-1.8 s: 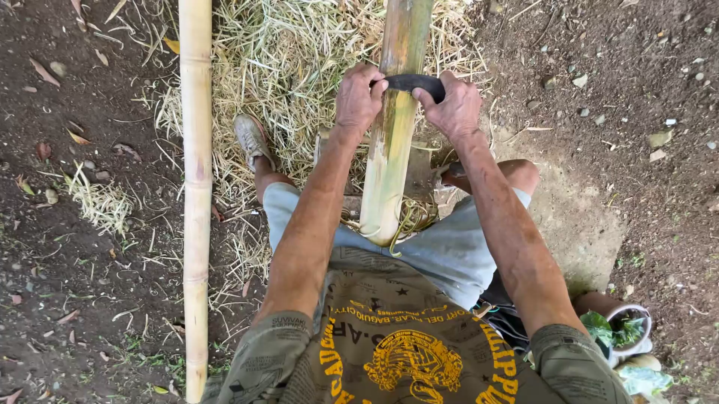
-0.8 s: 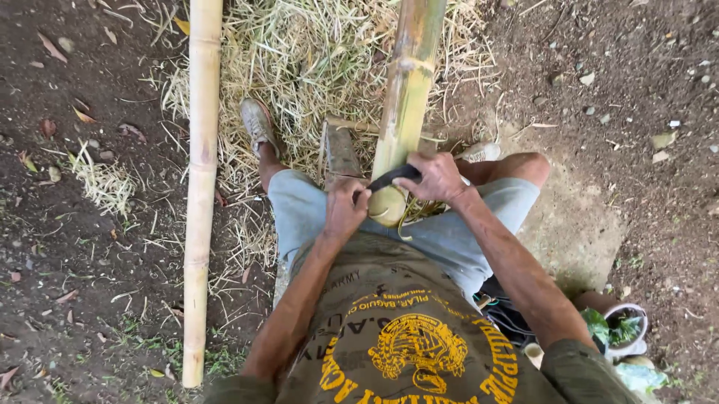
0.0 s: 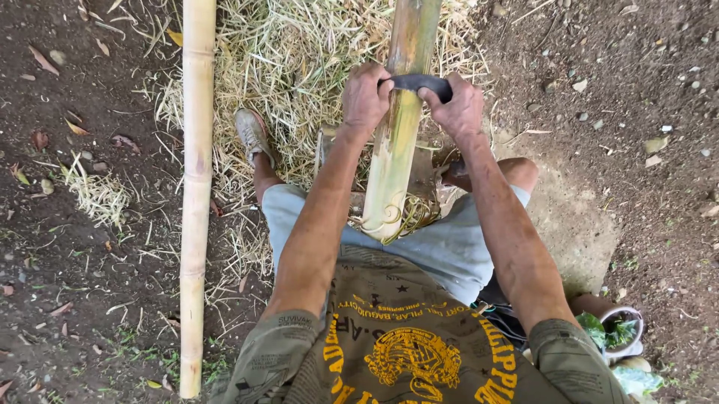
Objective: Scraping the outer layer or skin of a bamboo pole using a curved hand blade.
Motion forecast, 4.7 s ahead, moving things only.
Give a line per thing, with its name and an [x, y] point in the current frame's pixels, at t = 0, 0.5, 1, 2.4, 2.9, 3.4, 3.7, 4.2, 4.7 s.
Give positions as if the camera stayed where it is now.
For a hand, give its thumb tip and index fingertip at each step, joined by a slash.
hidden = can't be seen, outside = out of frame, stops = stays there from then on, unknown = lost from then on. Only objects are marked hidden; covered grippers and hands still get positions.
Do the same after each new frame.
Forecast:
curved dark hand blade: [427, 83] [412, 141] [412, 160] [400, 177] [421, 126] [424, 91] [422, 127] [401, 188] [402, 182]
left hand: [392, 85]/[387, 84] [370, 149]/[366, 151] [374, 175]/[369, 176] [360, 193]/[359, 195] [382, 135]/[379, 137] [387, 93]/[384, 94] [384, 132]/[380, 133] [369, 212]/[363, 213] [372, 203]/[365, 203]
right hand: [420, 93]/[443, 92] [404, 151]/[426, 142] [408, 171]/[424, 161] [392, 188]/[403, 172] [413, 138]/[433, 131] [421, 101]/[441, 97] [415, 137]/[438, 132] [399, 203]/[413, 186] [398, 198]/[410, 184]

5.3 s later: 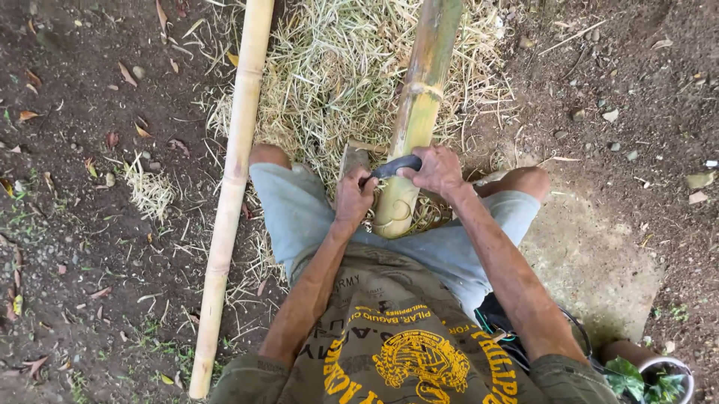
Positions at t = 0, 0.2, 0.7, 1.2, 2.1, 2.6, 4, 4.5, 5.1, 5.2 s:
curved dark hand blade: [403, 163] [410, 161] [436, 89] [434, 86] [430, 79] [428, 99] [428, 71] [419, 137] [442, 106] [446, 94]
left hand: [376, 179]/[368, 178] [379, 176]/[376, 172] [401, 91]/[403, 89] [403, 87]/[401, 88] [400, 86]/[399, 83] [394, 106]/[394, 112] [401, 80]/[397, 81] [391, 145]/[387, 142] [397, 109]/[400, 108] [400, 91]/[402, 94]
right hand: [401, 175]/[412, 165] [408, 172]/[421, 164] [436, 97]/[455, 88] [434, 95]/[452, 91] [431, 86]/[452, 83] [428, 103]/[447, 99] [423, 79]/[442, 56] [415, 145]/[439, 139] [440, 115]/[462, 113] [444, 101]/[464, 102]

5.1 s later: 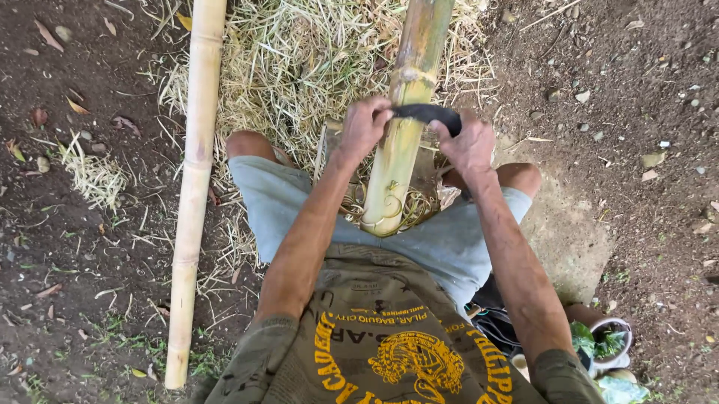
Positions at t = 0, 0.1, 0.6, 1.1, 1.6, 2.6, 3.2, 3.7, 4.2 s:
curved dark hand blade: [436, 113] [440, 100] [445, 89] [443, 93] [438, 124] [480, 124] [453, 135] [450, 131] [447, 139]
thick green-brown bamboo pole: [409, 107] [409, 107] [409, 107] [409, 107] [409, 107] [408, 126] [420, 118] [416, 134] [412, 123]
left hand: [388, 114]/[390, 113] [390, 94]/[392, 96] [393, 78]/[393, 84] [390, 85]/[392, 90] [385, 118]/[385, 122] [407, 214]/[402, 179] [427, 205]/[430, 186] [414, 192]/[412, 170] [424, 200]/[384, 177]
right hand: [434, 123]/[457, 121] [438, 109]/[459, 110] [442, 100]/[461, 101] [441, 102]/[461, 101] [435, 133]/[455, 123] [478, 139]/[491, 157] [447, 143]/[467, 161] [449, 136]/[458, 156] [447, 146]/[456, 163]

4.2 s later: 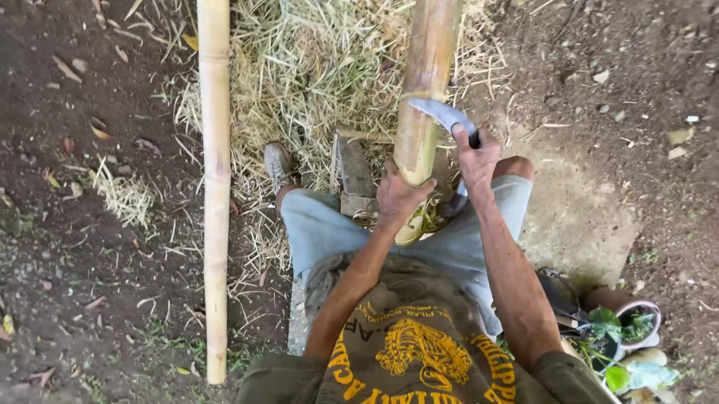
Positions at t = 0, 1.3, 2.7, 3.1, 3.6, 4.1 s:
curved dark hand blade: [456, 120] [464, 116] [444, 88] [438, 118] [437, 94] [435, 77]
left hand: [434, 184]/[394, 163] [429, 188]/[386, 152] [410, 92]/[408, 80] [405, 123]/[402, 111] [403, 103]/[400, 90] [398, 78]/[391, 73]
right hand: [456, 127]/[467, 144] [467, 129]/[469, 145] [433, 97]/[454, 96] [430, 127]/[447, 119] [427, 101]/[451, 105] [428, 86]/[452, 88]

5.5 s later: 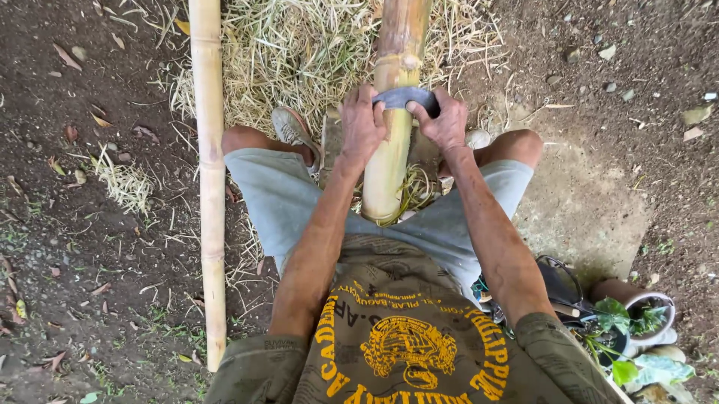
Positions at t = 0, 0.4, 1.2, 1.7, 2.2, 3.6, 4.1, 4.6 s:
curved dark hand blade: [416, 97] [404, 159] [416, 64] [411, 115] [405, 166] [413, 102] [412, 118] [415, 60]
left hand: [379, 107]/[374, 95] [374, 177]/[367, 167] [380, 72]/[375, 61] [375, 122]/[369, 109] [366, 183]/[364, 172] [373, 111]/[367, 113] [372, 126]/[367, 126] [378, 66]/[372, 64]
right hand: [407, 105]/[432, 109] [400, 169]/[416, 159] [407, 75]/[439, 75] [402, 125]/[430, 120] [395, 175]/[423, 168] [405, 115]/[433, 112] [403, 126]/[428, 125] [406, 70]/[435, 69]

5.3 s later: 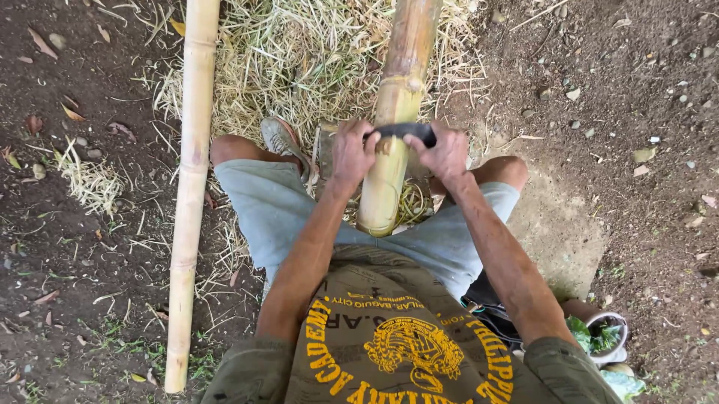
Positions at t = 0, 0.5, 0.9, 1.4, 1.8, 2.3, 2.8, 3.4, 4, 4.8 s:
curved dark hand blade: [413, 130] [413, 146] [427, 91] [424, 87] [412, 144] [419, 123] [427, 75] [407, 135] [423, 108] [410, 117]
left hand: [376, 135]/[370, 135] [372, 156]/[370, 154] [387, 85]/[388, 84] [385, 84]/[385, 83] [369, 154]/[370, 154] [381, 130]/[378, 129] [390, 77]/[388, 74] [370, 146]/[368, 148] [385, 110]/[381, 110] [373, 122]/[370, 126]
right hand: [404, 140]/[428, 139] [405, 154]/[423, 148] [422, 99]/[444, 99] [420, 95]/[440, 95] [405, 154]/[417, 142] [412, 132]/[434, 127] [422, 82]/[445, 85] [400, 145]/[423, 136] [416, 116]/[441, 115] [406, 127]/[429, 123]

